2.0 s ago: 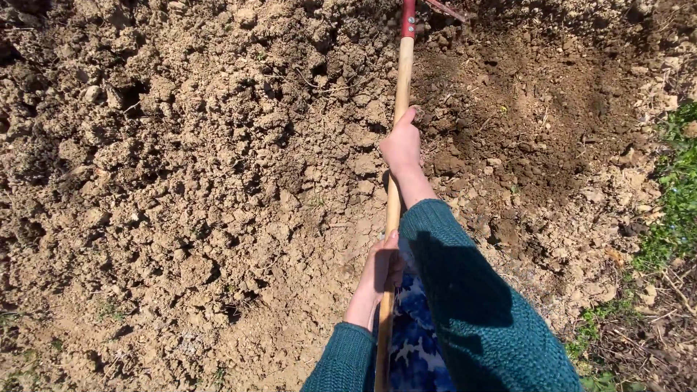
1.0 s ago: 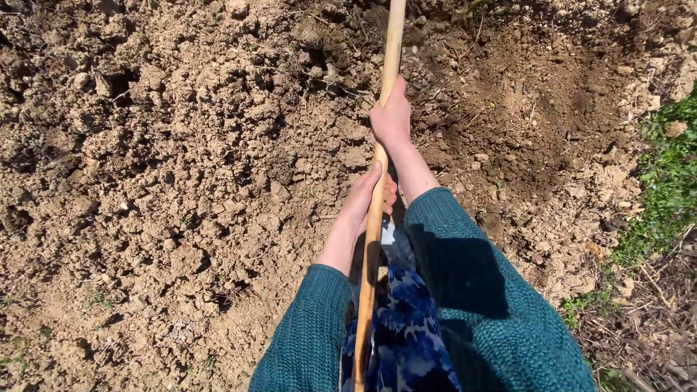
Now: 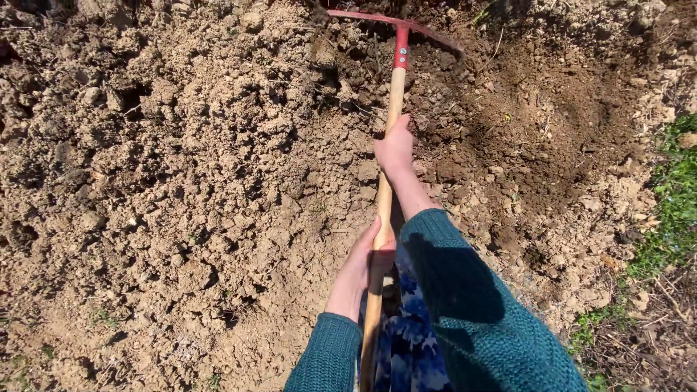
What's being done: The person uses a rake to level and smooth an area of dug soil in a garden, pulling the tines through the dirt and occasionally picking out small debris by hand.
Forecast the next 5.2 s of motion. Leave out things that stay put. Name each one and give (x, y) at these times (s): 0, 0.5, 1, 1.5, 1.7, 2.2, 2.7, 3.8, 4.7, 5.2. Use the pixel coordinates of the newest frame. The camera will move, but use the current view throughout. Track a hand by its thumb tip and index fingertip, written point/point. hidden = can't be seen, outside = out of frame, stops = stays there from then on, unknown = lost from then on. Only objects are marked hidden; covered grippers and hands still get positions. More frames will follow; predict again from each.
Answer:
red rake with wooden handle: (392, 126) (371, 184) (431, 96) (421, 123) (412, 140) (373, 215) (378, 231) (364, 277) (312, 117) (286, 76)
left hand: (381, 214)/(389, 234) (362, 287)/(372, 316) (419, 169)/(428, 197) (413, 197)/(418, 222) (403, 217)/(407, 241) (359, 297)/(365, 330) (367, 315)/(376, 348) (353, 368)/outside (312, 198)/(325, 228) (278, 160)/(286, 194)
right hand: (379, 143)/(392, 123) (361, 212)/(378, 177) (421, 111)/(444, 79) (412, 140)/(428, 113) (401, 156)/(417, 128) (357, 238)/(382, 204) (366, 248)/(391, 213) (346, 296)/(364, 273) (302, 133)/(316, 124) (282, 92)/(299, 75)

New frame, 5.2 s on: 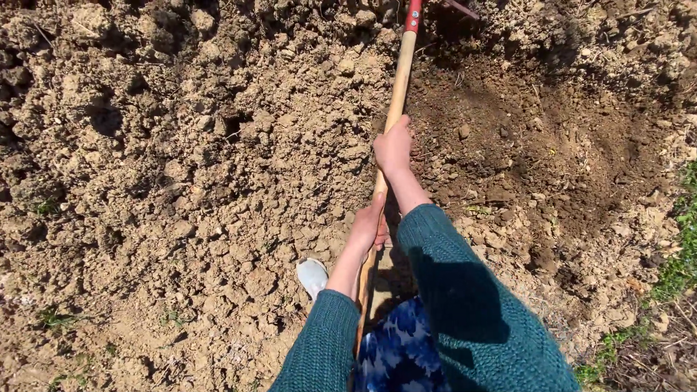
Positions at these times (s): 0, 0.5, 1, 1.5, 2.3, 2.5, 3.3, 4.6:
red rake with wooden handle: (392, 125) (379, 141) (369, 192) (387, 153) (379, 155) (373, 178) (381, 161) (377, 194)
left hand: (382, 193)/(385, 221) (364, 210)/(363, 234) (354, 272)/(352, 310) (376, 208)/(379, 234) (372, 206)/(374, 229) (366, 233)/(368, 258) (375, 213)/(378, 248) (370, 251)/(369, 279)
right hand: (381, 136)/(397, 123) (370, 160)/(382, 142) (356, 212)/(367, 199) (376, 169)/(388, 152) (371, 172)/(379, 158) (363, 194)/(375, 180) (370, 175)/(381, 160) (365, 214)/(374, 200)

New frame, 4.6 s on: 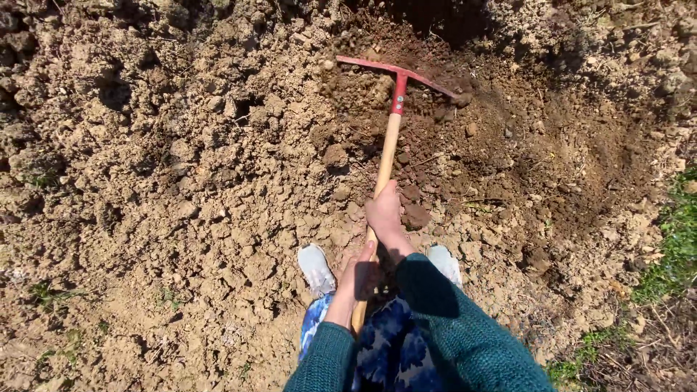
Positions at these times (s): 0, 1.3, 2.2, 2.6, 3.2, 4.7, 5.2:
red rake with wooden handle: (382, 183) (270, 199) (270, 118) (274, 100) (296, 90) (283, 80) (284, 104)
left hand: (373, 238)/(372, 265) (258, 275)/(255, 295) (260, 193)/(262, 221) (263, 169)/(267, 195) (297, 161)/(301, 183) (278, 146)/(283, 170) (285, 173)/(287, 197)
right hand: (369, 202)/(379, 189) (250, 214)/(268, 206) (258, 138)/(275, 125) (261, 120)/(280, 110) (277, 102)/(293, 85) (280, 100)/(290, 82) (273, 119)/(286, 104)

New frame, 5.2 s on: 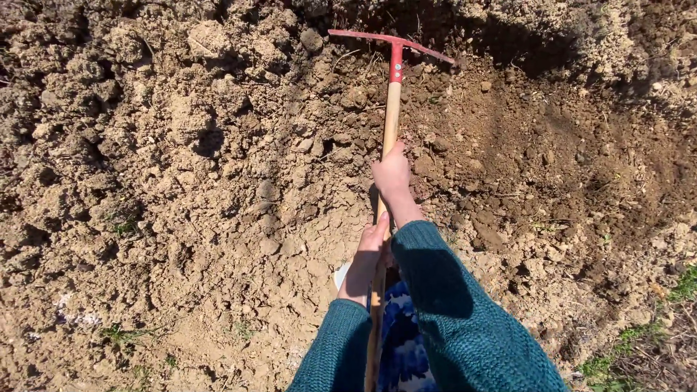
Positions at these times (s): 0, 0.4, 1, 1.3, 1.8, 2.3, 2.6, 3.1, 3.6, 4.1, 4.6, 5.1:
red rake with wooden handle: (388, 150) (383, 178) (377, 226) (387, 133) (393, 139) (392, 128) (385, 145) (377, 215) (366, 240) (308, 200) (287, 110) (287, 115)
left hand: (387, 217)/(388, 240) (381, 246)/(383, 275) (381, 306)/(379, 312) (383, 200)/(386, 212) (388, 195)/(396, 212) (388, 189)/(396, 211) (382, 208)/(389, 234) (372, 295)/(374, 316) (355, 333)/(357, 373) (305, 272)/(316, 310) (281, 169)/(289, 199) (277, 177)/(282, 198)
right hand: (381, 167)/(391, 151) (368, 192)/(382, 183) (371, 241)/(381, 229) (373, 154)/(385, 135) (384, 153)/(400, 133) (386, 141)/(398, 121) (376, 162)/(388, 146) (370, 238)/(377, 220) (350, 263)/(360, 245) (294, 213)/(310, 194) (278, 122)/(294, 106) (279, 137)/(292, 118)

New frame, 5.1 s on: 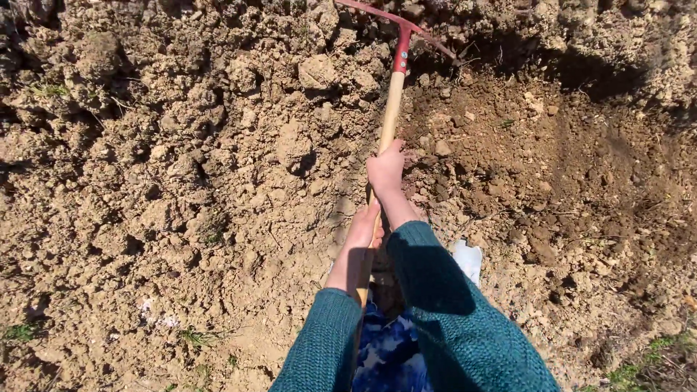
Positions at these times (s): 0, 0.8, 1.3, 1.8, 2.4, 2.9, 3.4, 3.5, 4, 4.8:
red rake with wooden handle: (386, 144) (385, 224) (397, 165) (391, 131) (382, 170) (385, 251) (402, 154) (401, 141) (397, 137) (390, 273)
left hand: (376, 200)/(379, 220) (374, 287)/(381, 311) (388, 221)/(393, 249) (384, 184)/(390, 214) (378, 228)/(382, 257) (381, 328)/(375, 348) (401, 214)/(409, 237) (397, 202)/(406, 225) (397, 193)/(403, 220) (389, 339)/(395, 388)
right hand: (375, 162)/(386, 145) (370, 243)/(380, 231) (383, 182)/(395, 166) (378, 147)/(394, 132) (368, 190)/(381, 177) (372, 274)/(383, 261) (392, 169)/(403, 154) (392, 158)/(403, 146) (388, 157)/(398, 141) (380, 291)/(390, 278)

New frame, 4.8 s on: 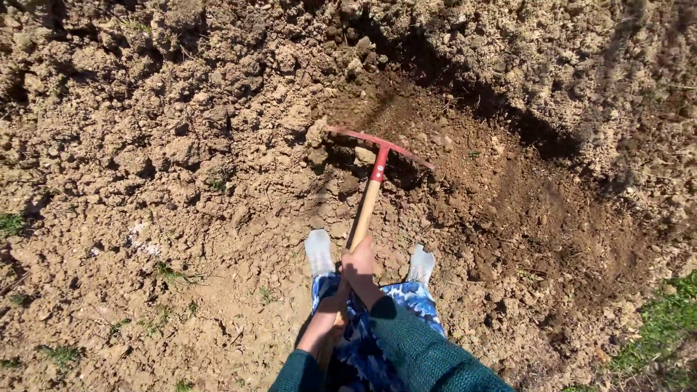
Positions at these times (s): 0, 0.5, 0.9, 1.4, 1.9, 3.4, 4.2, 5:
red rake with wooden handle: (359, 234) (333, 211) (294, 184) (300, 149) (299, 133) (311, 98) (275, 155) (320, 89)
left hand: (347, 277)/(343, 314) (318, 270)/(321, 290) (270, 247)/(266, 276) (275, 203)/(271, 236) (280, 186)/(279, 216) (293, 156)/(284, 176) (249, 221)/(243, 250) (298, 137)/(292, 162)
right hand: (348, 250)/(358, 242) (316, 228)/(329, 215) (281, 196)/(295, 188) (289, 165)/(308, 151) (290, 145)/(306, 137) (297, 107)/(311, 97) (267, 168)/(282, 154) (316, 106)/(325, 98)

